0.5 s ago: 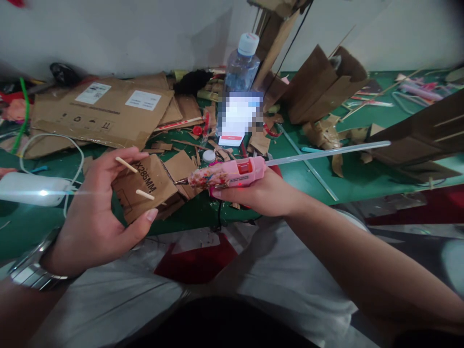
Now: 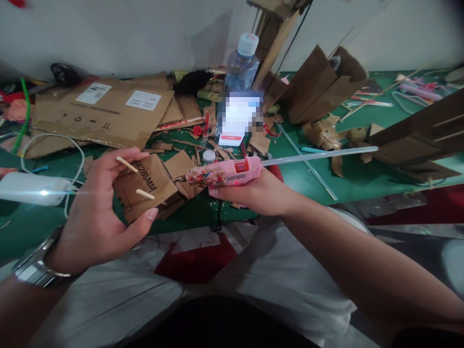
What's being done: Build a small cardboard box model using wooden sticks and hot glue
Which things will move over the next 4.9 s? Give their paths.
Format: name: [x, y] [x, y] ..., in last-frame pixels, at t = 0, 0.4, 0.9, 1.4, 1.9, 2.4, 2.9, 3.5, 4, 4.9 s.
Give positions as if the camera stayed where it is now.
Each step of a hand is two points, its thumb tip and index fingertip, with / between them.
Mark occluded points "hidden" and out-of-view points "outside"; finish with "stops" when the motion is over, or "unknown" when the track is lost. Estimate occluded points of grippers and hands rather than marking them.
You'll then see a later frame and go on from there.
pink hot glue gun: [228, 174] [228, 174] [225, 172] [222, 158] [222, 160] [226, 164] [228, 169] [228, 168] [230, 166] [227, 157]
right hand: [207, 194]/[193, 180] [208, 193]/[196, 181] [212, 196]/[218, 198] [208, 178]/[217, 182] [239, 203]/[236, 197] [243, 201]/[242, 195] [244, 214]/[253, 205] [252, 211]/[244, 201] [236, 201]/[254, 194] [228, 189]/[237, 182]

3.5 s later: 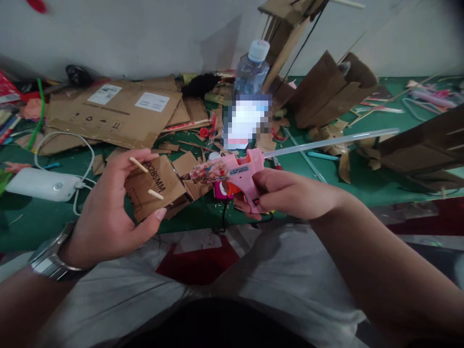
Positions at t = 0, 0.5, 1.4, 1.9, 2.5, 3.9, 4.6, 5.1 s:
pink hot glue gun: [236, 171] [238, 169] [234, 160] [234, 160] [238, 157] [215, 160] stops
left hand: [161, 207]/[152, 150] [161, 207]/[153, 150] [162, 207]/[153, 150] [162, 206]/[154, 151] [161, 206]/[152, 151] [170, 204]/[162, 160] [171, 201]/[163, 164] [172, 202]/[164, 165]
right hand: [259, 215]/[251, 205] [243, 204]/[261, 198] [235, 192]/[243, 186] [237, 193]/[249, 187] [241, 188]/[250, 183] [191, 193]/[190, 181] [176, 196]/[184, 181] [172, 194]/[185, 183]

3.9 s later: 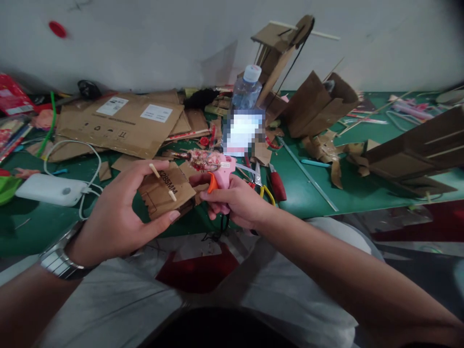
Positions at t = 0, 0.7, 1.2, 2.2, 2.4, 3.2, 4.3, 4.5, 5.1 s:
pink hot glue gun: [216, 166] [214, 165] [214, 165] [226, 172] [225, 172] [227, 172] [227, 172] [228, 172] [229, 169]
left hand: [174, 206]/[168, 167] [176, 204]/[169, 170] [177, 204]/[170, 171] [166, 205]/[163, 171] [166, 205]/[164, 171] [166, 205]/[164, 171] [166, 206]/[164, 172] [166, 206]/[164, 172] [167, 215]/[168, 176]
right hand: [194, 196]/[193, 186] [182, 198]/[188, 185] [178, 196]/[188, 187] [213, 198]/[227, 201] [213, 199]/[226, 201] [214, 197]/[230, 201] [222, 194]/[228, 196] [222, 195]/[230, 196] [224, 190]/[233, 192]

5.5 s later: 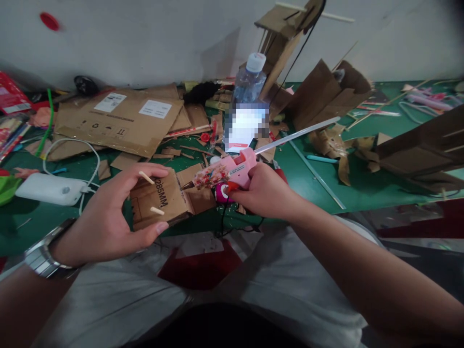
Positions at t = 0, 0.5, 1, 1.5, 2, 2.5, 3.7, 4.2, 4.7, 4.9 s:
small cardboard box model with wooden sticks: [168, 196] [170, 203] [167, 198] [167, 201] [169, 202] [165, 204] [147, 175] [159, 184] [166, 195] [168, 195]
pink hot glue gun: [232, 171] [233, 166] [231, 176] [233, 167] [221, 171] [206, 179] [337, 127] [384, 116] [392, 160] [384, 160]
left hand: [165, 219]/[165, 177] [164, 224]/[171, 182] [161, 218]/[165, 177] [161, 218]/[169, 177] [164, 219]/[172, 172] [169, 218]/[171, 172] [141, 169]/[125, 144] [169, 188]/[149, 160] [161, 199]/[156, 167] [170, 205]/[163, 162]
right hand: [230, 193]/[242, 193] [229, 188]/[239, 189] [232, 197]/[247, 199] [229, 189]/[240, 189] [199, 201]/[205, 190] [183, 208]/[192, 197] [297, 158]/[303, 144] [353, 132]/[352, 129] [361, 165]/[366, 157] [360, 159]/[354, 158]

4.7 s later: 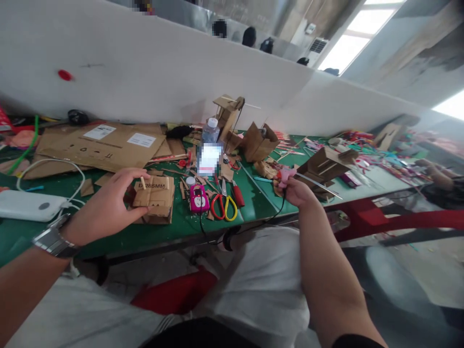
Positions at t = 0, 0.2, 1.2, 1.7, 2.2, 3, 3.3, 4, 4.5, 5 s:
pink hot glue gun: [285, 176] [285, 177] [280, 181] stops
left hand: [150, 201]/[148, 178] [157, 205]/[153, 175] [167, 201]/[154, 174] [168, 202]/[154, 175] [168, 201]/[152, 175] [151, 196]/[143, 164] [151, 197]/[147, 172] [152, 195]/[151, 174] [152, 197]/[151, 184] [152, 195]/[149, 183]

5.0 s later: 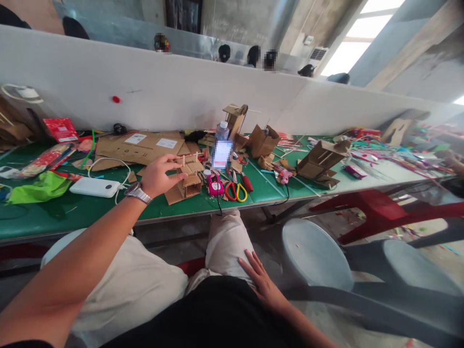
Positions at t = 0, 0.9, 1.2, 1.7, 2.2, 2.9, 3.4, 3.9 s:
left hand: [187, 174]/[183, 168] [167, 194]/[160, 204] [180, 199]/[178, 199] [268, 294]/[268, 284] [271, 300]/[270, 293] [269, 300]/[269, 293] [273, 300]/[271, 293] [276, 307]/[278, 298]
right hand: [243, 286]/[238, 261] [258, 276]/[258, 277] [269, 306]/[273, 315] [272, 325]/[259, 308] [269, 324]/[258, 299] [274, 325]/[261, 307] [283, 329]/[270, 318] [279, 326]/[266, 319]

